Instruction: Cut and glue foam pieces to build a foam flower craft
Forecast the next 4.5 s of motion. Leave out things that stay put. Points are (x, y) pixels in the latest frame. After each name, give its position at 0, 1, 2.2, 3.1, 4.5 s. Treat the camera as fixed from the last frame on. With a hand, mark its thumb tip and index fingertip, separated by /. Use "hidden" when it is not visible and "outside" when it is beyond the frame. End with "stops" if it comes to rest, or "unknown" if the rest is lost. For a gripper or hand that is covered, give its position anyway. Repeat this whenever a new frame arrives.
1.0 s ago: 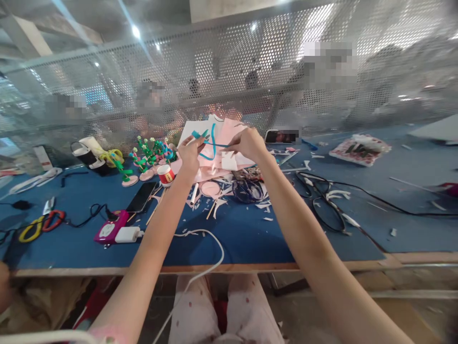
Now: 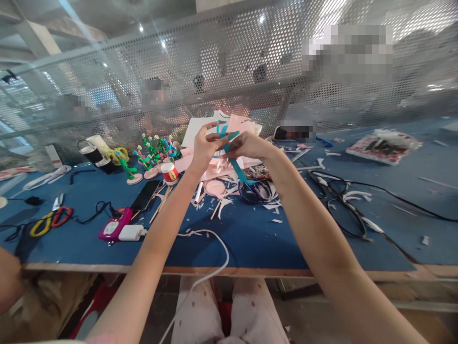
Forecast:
left hand: (230, 134)/(220, 124) (217, 132)/(212, 124) (216, 126)/(214, 123) (217, 128)/(212, 122) (217, 128)/(208, 118)
right hand: (223, 158)/(230, 156) (223, 161)/(225, 160) (217, 149)/(228, 151) (215, 148)/(222, 150) unknown

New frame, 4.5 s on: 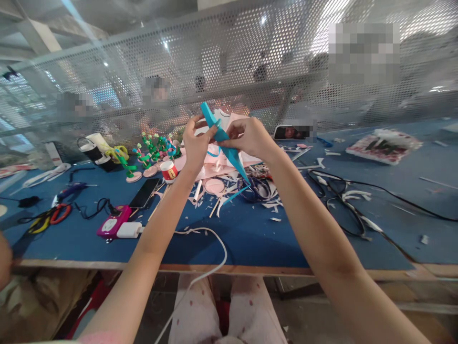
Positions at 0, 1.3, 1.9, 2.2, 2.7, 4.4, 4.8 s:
teal ribbon strip: (228, 146) (215, 134) (217, 136) (216, 135) (221, 139) (230, 153) (229, 155)
left hand: (217, 125)/(208, 115) (191, 112)/(202, 108) (204, 111)/(207, 107) (207, 114)/(211, 108) (214, 132)/(211, 124) (199, 114)/(194, 105) (208, 121)/(204, 121)

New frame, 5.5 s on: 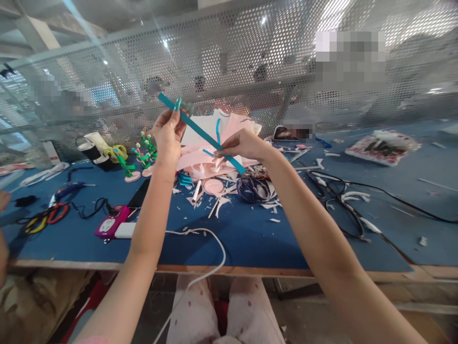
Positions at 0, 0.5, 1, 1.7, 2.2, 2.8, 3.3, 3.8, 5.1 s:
teal ribbon strip: (203, 133) (207, 138) (202, 136) (212, 148) (219, 161) (228, 158) (227, 160) (220, 138) (220, 144)
left hand: (178, 110)/(178, 110) (175, 108)/(174, 106) (166, 111)/(164, 104) (190, 121)/(189, 117) (205, 124)/(200, 120) (215, 124)/(215, 123) (219, 129)/(218, 123) (224, 136)/(223, 129) (230, 143)/(221, 137)
right hand: (216, 155)/(217, 156) (219, 160)/(219, 158) (228, 160)/(230, 158) (229, 168)/(227, 165) (217, 165)/(216, 162) (215, 151)/(219, 152) (216, 153)/(219, 153) (220, 122)/(223, 138) (222, 130)/(231, 133)

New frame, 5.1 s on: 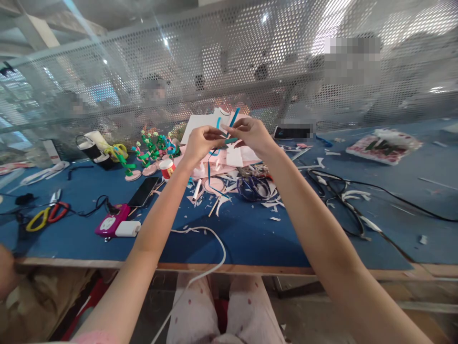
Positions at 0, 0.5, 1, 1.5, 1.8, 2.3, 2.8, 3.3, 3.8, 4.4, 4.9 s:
teal ribbon strip: (220, 142) (218, 143) (214, 151) (222, 156) (232, 148) (240, 143) (230, 131) (222, 141) (223, 153) (225, 146) (225, 147)
left hand: (230, 141)/(222, 135) (224, 137)/(222, 134) (227, 133)/(224, 126) (233, 142)/(219, 117) (235, 155)/(228, 114) (228, 167)/(235, 158) (226, 157)/(231, 139) (223, 148)/(226, 129) (224, 146)/(231, 132) (229, 133)/(221, 122) (235, 146)/(231, 139)
right hand: (222, 128)/(232, 132) (223, 130)/(232, 129) (228, 125)/(237, 128) (232, 122)/(233, 124) (244, 112)/(244, 116) (263, 103)/(260, 110) (253, 96)/(249, 112) (224, 126)/(235, 124) (222, 129)/(227, 128) (231, 122)/(235, 119) (226, 125)/(228, 126)

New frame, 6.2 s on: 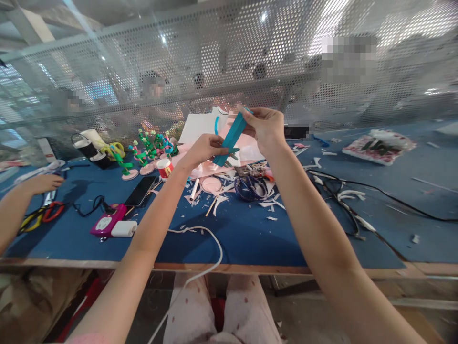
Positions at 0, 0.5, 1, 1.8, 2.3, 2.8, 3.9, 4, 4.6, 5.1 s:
teal ribbon strip: (231, 139) (222, 125) (230, 151) (228, 156) (228, 156) (228, 156) (221, 154) (221, 154) (220, 148) (223, 148)
left hand: (232, 151)/(228, 150) (205, 122)/(205, 123) (223, 135)/(221, 135) (220, 136)/(220, 126) (221, 134)/(221, 127) (221, 132)/(222, 128) (217, 127)/(215, 124) (217, 126)/(214, 123) (219, 128)/(221, 122) (226, 138)/(234, 129)
right hand: (238, 110)/(240, 115) (233, 125)/(241, 126) (219, 145)/(225, 140) (217, 145)/(222, 143) (216, 145)/(222, 144) (217, 144)/(222, 144) (216, 158)/(216, 153) (216, 160)/(216, 155) (218, 149)/(218, 148) (224, 142)/(217, 140)

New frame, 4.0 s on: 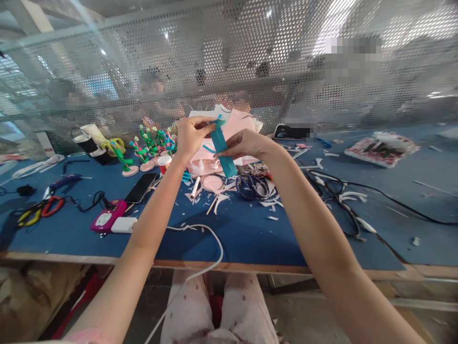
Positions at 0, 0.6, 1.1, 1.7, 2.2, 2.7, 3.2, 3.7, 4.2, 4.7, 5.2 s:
teal ribbon strip: (223, 152) (223, 146) (226, 146) (231, 138) (220, 138) (224, 177) (225, 179) (224, 179) (224, 179) stops
left hand: (220, 124)/(217, 120) (222, 125)/(225, 119) (229, 136)/(237, 127) (234, 145)/(242, 133) (218, 126)/(219, 119) (222, 173)/(221, 167) (221, 174)/(221, 169) (222, 176)/(218, 167) (223, 177)/(220, 170) (225, 179)/(221, 171) (224, 178)/(225, 172)
right hand: (218, 157)/(218, 152) (221, 147)/(220, 146) (227, 140)/(219, 138) (230, 138)/(224, 133) (225, 143)/(219, 145) (220, 184)/(224, 179) (224, 187)/(228, 181) (224, 186)/(227, 180) (224, 186)/(228, 180) (226, 183)/(227, 179) (227, 184)/(227, 180)

